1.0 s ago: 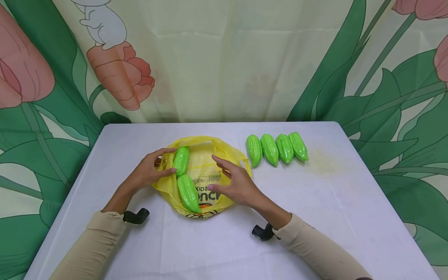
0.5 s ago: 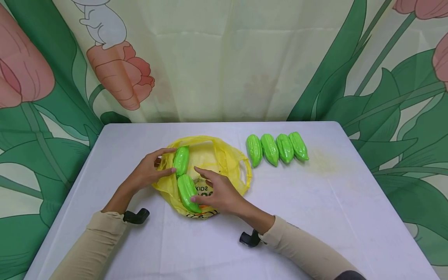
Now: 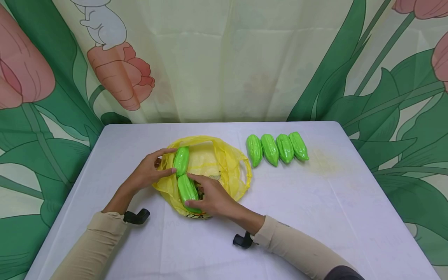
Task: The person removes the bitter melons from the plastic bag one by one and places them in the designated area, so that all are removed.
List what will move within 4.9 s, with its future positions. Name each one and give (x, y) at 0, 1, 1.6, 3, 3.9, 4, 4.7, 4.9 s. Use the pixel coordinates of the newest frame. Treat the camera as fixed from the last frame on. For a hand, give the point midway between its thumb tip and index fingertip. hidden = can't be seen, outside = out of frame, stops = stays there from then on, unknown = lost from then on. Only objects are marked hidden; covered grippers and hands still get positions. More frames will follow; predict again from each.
green bitter melon: (188, 194) (192, 191) (201, 181) (233, 155) (259, 144) (262, 144) (282, 138) (287, 137)
right hand: (187, 189) (191, 188) (200, 178) (235, 150) (264, 139) (267, 138) (287, 133) (293, 133)

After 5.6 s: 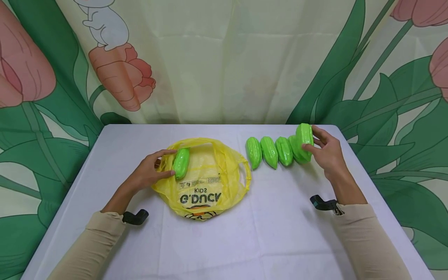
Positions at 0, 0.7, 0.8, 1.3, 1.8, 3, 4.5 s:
green bitter melon: (305, 140) (313, 144) (312, 144) (313, 149) (313, 151) (317, 152) (317, 152)
right hand: (310, 134) (319, 137) (319, 138) (319, 142) (318, 145) (322, 137) (275, 130)

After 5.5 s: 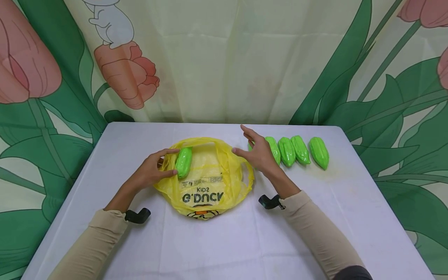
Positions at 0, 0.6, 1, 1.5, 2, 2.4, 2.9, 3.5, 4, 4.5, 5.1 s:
green bitter melon: (183, 163) (183, 163) (183, 163) (183, 163) (184, 164) (184, 164) (186, 165) (190, 165) (194, 166) (200, 165) (212, 161)
right hand: (239, 138) (218, 144) (207, 149) (196, 158) (190, 160) (188, 160) (187, 160) (189, 162) (194, 165) (199, 165) (212, 161)

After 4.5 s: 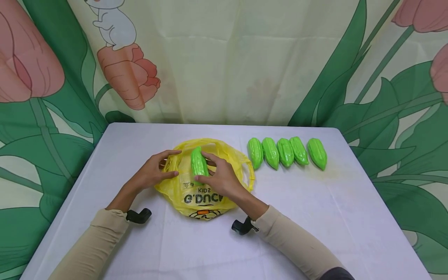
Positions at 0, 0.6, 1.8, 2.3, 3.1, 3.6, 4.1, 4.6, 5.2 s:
green bitter melon: (199, 165) (212, 160) (244, 152) (261, 149) (284, 148) (297, 146) (312, 145) (324, 145) (336, 147)
right hand: (199, 164) (212, 160) (247, 152) (263, 149) (287, 146) (302, 144) (316, 142) (328, 142) (340, 143)

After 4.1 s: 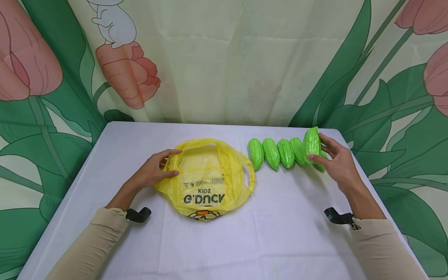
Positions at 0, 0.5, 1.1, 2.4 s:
green bitter melon: (313, 146) (325, 146) (336, 148) (332, 156)
right hand: (317, 143) (329, 143) (340, 145) (336, 154)

